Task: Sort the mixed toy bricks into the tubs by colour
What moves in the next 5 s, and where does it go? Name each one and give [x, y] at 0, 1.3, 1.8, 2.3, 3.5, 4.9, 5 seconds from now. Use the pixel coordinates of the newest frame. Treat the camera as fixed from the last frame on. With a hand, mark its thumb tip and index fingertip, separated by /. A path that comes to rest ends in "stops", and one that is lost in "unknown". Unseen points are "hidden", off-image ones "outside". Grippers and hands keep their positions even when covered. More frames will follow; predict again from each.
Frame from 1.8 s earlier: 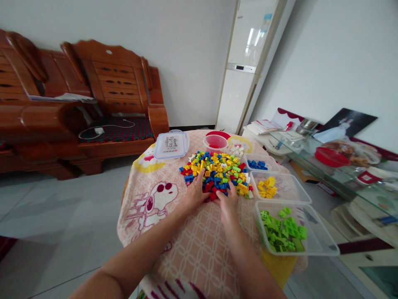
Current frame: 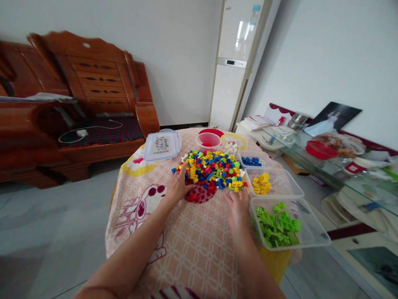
left hand: [191, 185]/[186, 163] [197, 156]/[200, 152] [207, 156]/[208, 153] [208, 155]/[211, 152] [205, 155]/[207, 154] stops
right hand: [231, 192]/[243, 183] [233, 154]/[232, 152] [222, 152]/[220, 155] [233, 154]/[235, 156] [233, 157]/[230, 156] [232, 166]/[233, 167] [232, 167]/[232, 166]

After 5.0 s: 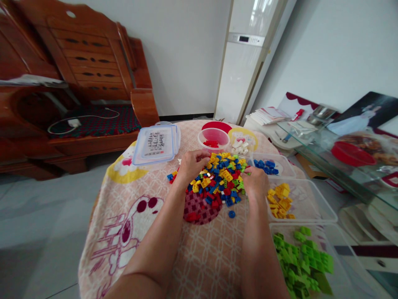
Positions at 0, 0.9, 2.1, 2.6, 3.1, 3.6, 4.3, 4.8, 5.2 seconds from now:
blue toy brick: hidden hidden hidden [238, 166] [257, 164] hidden hidden hidden hidden
right hand: [243, 174]/[243, 173] [242, 174]/[243, 171] [241, 167]/[238, 164] [240, 167]/[236, 165] [261, 171]/[257, 161] [248, 172]/[243, 166] [246, 171]/[242, 168] [245, 171]/[243, 168] [262, 168]/[257, 160]

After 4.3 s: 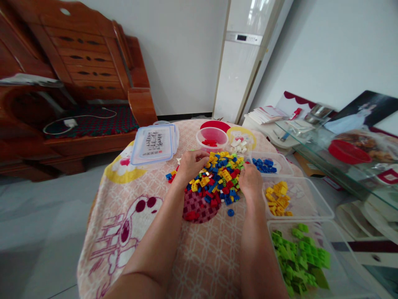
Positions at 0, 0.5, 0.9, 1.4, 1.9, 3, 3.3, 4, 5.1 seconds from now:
blue toy brick: hidden hidden hidden hidden hidden hidden hidden [244, 165] [261, 166]
right hand: [244, 170]/[240, 167] [243, 169]/[242, 167] [260, 167]/[256, 159] [232, 165]/[228, 161] [233, 165]/[231, 158] [237, 167]/[233, 165] [239, 167]/[234, 167] [239, 162]/[236, 163] [260, 167]/[259, 161]

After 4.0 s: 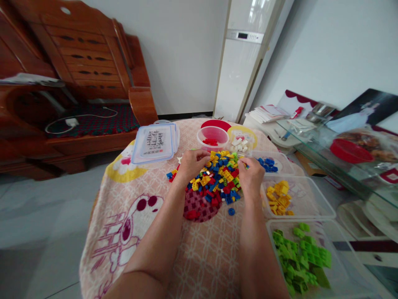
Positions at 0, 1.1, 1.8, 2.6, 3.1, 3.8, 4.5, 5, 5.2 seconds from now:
blue toy brick: [245, 164] [262, 165] hidden hidden hidden hidden hidden hidden hidden
right hand: [240, 161]/[237, 162] [261, 166]/[260, 160] [237, 167]/[237, 172] [234, 172]/[233, 170] [254, 164]/[253, 161] [244, 176]/[240, 179] [265, 167]/[266, 159] [253, 167]/[252, 164] [248, 170]/[247, 166]

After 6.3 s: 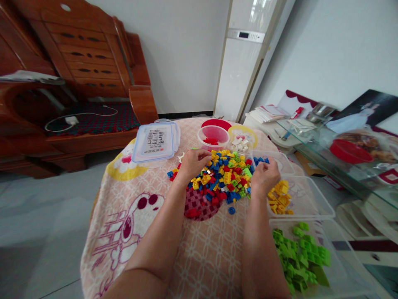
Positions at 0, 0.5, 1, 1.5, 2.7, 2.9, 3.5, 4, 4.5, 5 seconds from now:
blue toy brick: hidden hidden [226, 165] [267, 166] hidden hidden hidden hidden hidden hidden
right hand: [262, 165]/[266, 158] [228, 163]/[225, 156] [228, 165]/[223, 163] [263, 166]/[265, 158] [250, 161]/[251, 157] [260, 164]/[266, 161] [236, 160]/[234, 157] [225, 164]/[219, 164] [221, 166]/[218, 161] [257, 163]/[264, 157]

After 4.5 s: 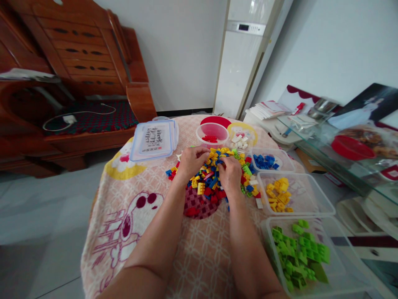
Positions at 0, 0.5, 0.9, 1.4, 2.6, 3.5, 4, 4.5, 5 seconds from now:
blue toy brick: hidden hidden hidden hidden hidden hidden [223, 164] [261, 161] hidden
right hand: [220, 164]/[217, 159] [257, 161]/[264, 155] [229, 160]/[225, 153] [222, 164]/[218, 158] [241, 157]/[236, 157] [216, 164]/[211, 163] [222, 164]/[218, 160] [260, 164]/[260, 156] [220, 168]/[219, 166]

